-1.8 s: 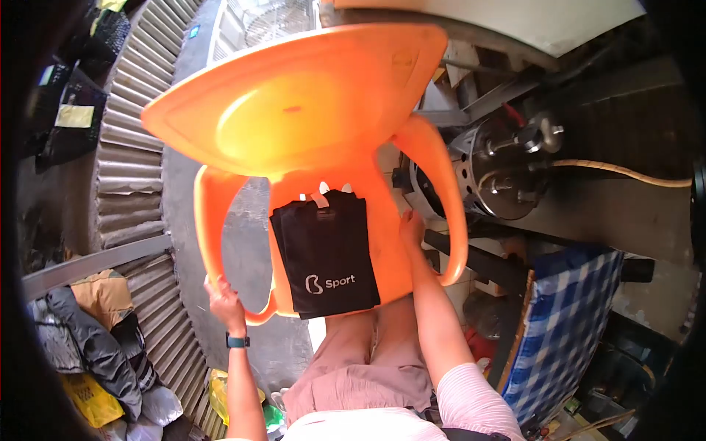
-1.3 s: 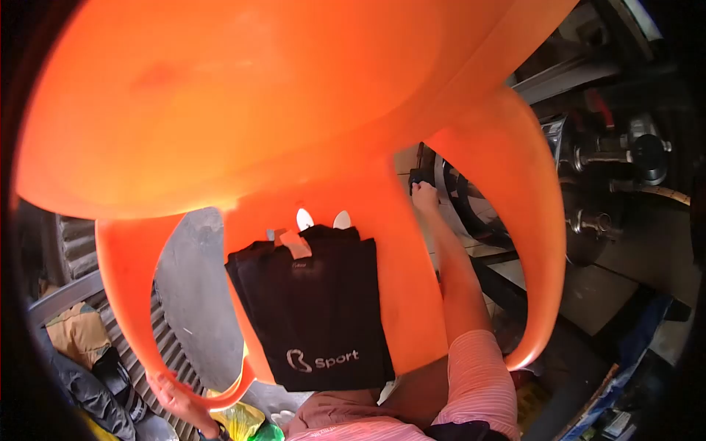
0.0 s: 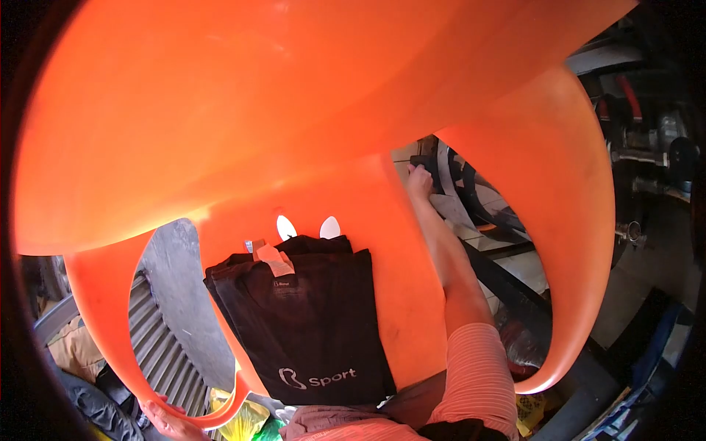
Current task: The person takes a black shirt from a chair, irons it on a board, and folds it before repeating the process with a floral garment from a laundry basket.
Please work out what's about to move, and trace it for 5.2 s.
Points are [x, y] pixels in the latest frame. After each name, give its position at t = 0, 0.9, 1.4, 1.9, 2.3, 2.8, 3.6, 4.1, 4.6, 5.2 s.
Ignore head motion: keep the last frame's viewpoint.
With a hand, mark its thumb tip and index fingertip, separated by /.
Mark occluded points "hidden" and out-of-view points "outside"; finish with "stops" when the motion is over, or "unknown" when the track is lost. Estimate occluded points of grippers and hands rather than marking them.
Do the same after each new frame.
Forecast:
left hand: [150, 398]/[148, 389] [149, 418]/[133, 391] outside outside outside outside unknown
right hand: [409, 160]/[415, 170] [404, 405]/[406, 400] outside outside outside unknown

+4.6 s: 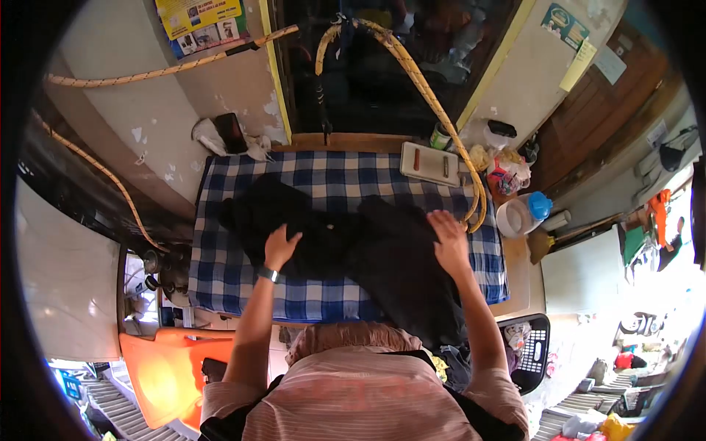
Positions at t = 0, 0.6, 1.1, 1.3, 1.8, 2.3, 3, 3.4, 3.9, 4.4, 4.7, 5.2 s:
black trousers: [347, 245] [279, 214] [286, 232] [287, 232] [287, 236] [310, 252] [327, 249] [332, 250] [323, 262] [320, 253] stops
black steam iron: [427, 227] [427, 227] [427, 227] [427, 227] [427, 227] [427, 227] [427, 227] [427, 227] [421, 213] [412, 203] [379, 298] [381, 258]
left hand: [301, 232]/[284, 220] [205, 159]/[212, 150] [227, 276]/[236, 265] [237, 276]/[243, 265] [179, 250]/[176, 248] [233, 285]/[218, 291] [263, 274]/[239, 264] [320, 230]/[327, 209] [315, 229]/[313, 219] [324, 264]/[315, 248] [285, 288]/[266, 279] [243, 282]/[230, 277]
right hand: [434, 233]/[432, 214] [396, 237]/[404, 174] [408, 257]/[414, 244] [412, 283]/[420, 264] [503, 260]/[493, 239] [444, 259]/[443, 242] [474, 230]/[486, 236] [491, 246]/[493, 242] [431, 208]/[426, 188] [411, 207]/[418, 178] [384, 304]/[379, 279] [376, 257]/[379, 233]

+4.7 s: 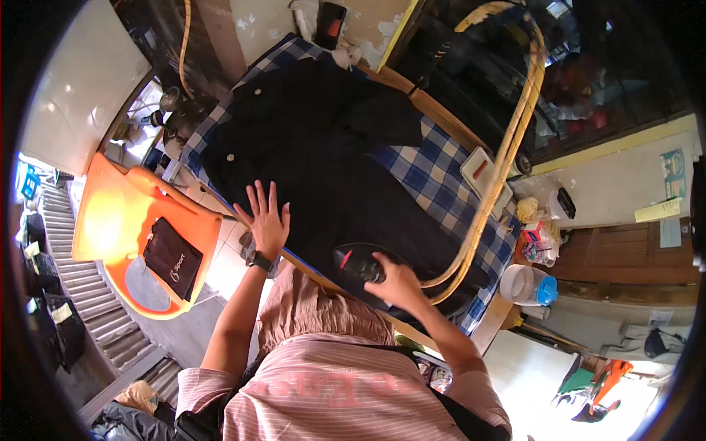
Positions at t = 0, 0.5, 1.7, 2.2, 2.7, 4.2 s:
black steam iron: [364, 269] [390, 233] [394, 182] [439, 173] stops
left hand: [284, 201]/[271, 180] [246, 168]/[236, 154] [223, 123]/[213, 115] [282, 196]/[279, 176] unknown
right hand: [370, 281]/[380, 253] [396, 232]/[413, 211] [397, 175]/[409, 179] [481, 208]/[490, 202] [491, 270]/[496, 279] [395, 105]/[414, 100]

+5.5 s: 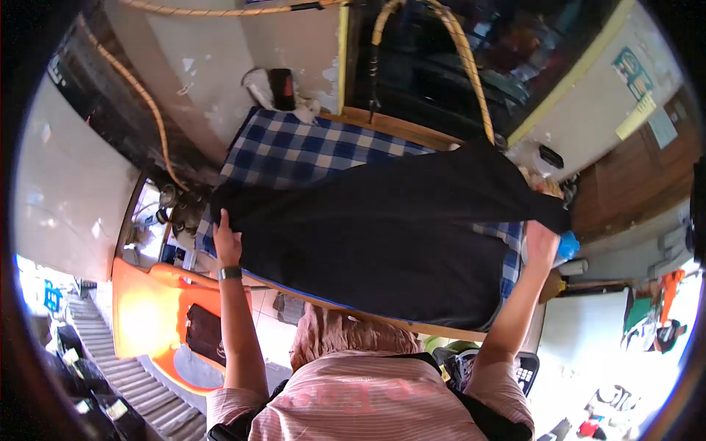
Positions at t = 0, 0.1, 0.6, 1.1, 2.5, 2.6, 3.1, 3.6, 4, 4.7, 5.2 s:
black trousers: [370, 232] [379, 247] [372, 253] [394, 251] [384, 258] [378, 260] [375, 250] [346, 247] [346, 247] [346, 247] [313, 242]
black steam iron: [423, 182] [423, 182] [423, 182] [423, 182] [423, 182] [423, 182] [423, 182] [420, 180] [365, 187] [269, 242] [402, 214]
left hand: [232, 225]/[225, 211] [239, 238]/[230, 216] [244, 245]/[243, 219] [220, 178]/[226, 176] [362, 195]/[354, 189] [352, 201]/[344, 194] [340, 184]/[335, 174] [323, 268]/[315, 245] [233, 203]/[217, 199] [233, 212]/[225, 205] [199, 205]/[186, 196]
right hand: [545, 206]/[543, 187] [549, 244]/[549, 228] [478, 301]/[499, 292] [566, 253]/[561, 246] [496, 235]/[508, 233] [495, 236]/[507, 235] [498, 214]/[508, 209] [423, 173]/[426, 170] [366, 180]/[372, 165] [268, 245]/[273, 229] [403, 207]/[410, 209]

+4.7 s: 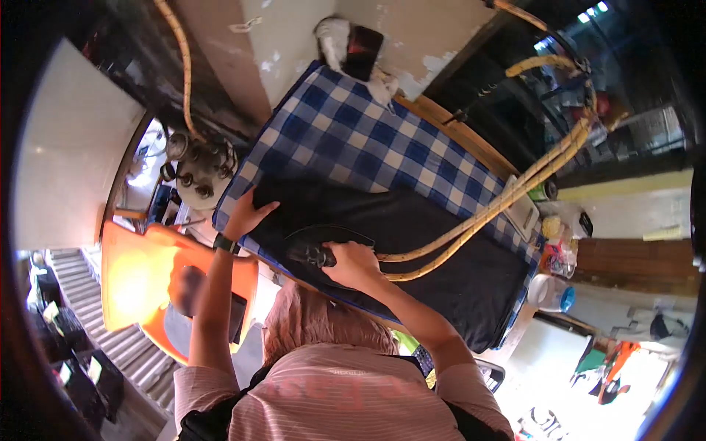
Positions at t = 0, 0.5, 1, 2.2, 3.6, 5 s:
black trousers: [397, 248] [355, 240] [366, 241] [366, 241] [363, 242] [378, 253]
black steam iron: [322, 250] [461, 244] [404, 214] [402, 324] [461, 246] [450, 181]
left hand: [279, 204]/[265, 187] [231, 184]/[213, 169] [296, 250]/[283, 250] [331, 284]/[325, 293] [242, 220]/[244, 218] [238, 203]/[235, 194]
right hand: [330, 263]/[334, 241] [470, 245]/[473, 245] [416, 216]/[414, 193] [418, 341]/[413, 320] [480, 248]/[483, 241] [497, 267]/[507, 258]

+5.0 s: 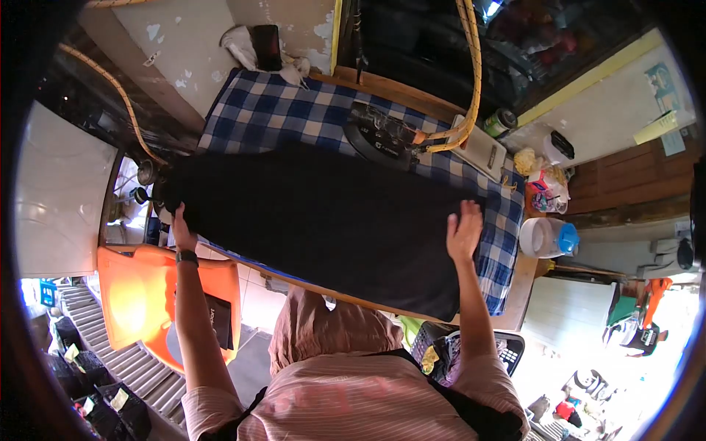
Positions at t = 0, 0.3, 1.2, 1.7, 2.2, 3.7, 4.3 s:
black trousers: [325, 226] [339, 229] [392, 247] [364, 244] [329, 246] [329, 246] [300, 256]
left hand: [181, 199]/[183, 195] [207, 204]/[188, 189] [312, 269]/[300, 267] [295, 265]/[295, 268] [297, 268]/[289, 261] [315, 288]/[309, 274] [291, 287]/[274, 267]
right hand: [456, 212]/[467, 200] [456, 217]/[465, 204] [465, 233]/[479, 218] [351, 151]/[334, 128] [362, 129]/[348, 96] [406, 175]/[394, 163] [374, 115]/[382, 117]

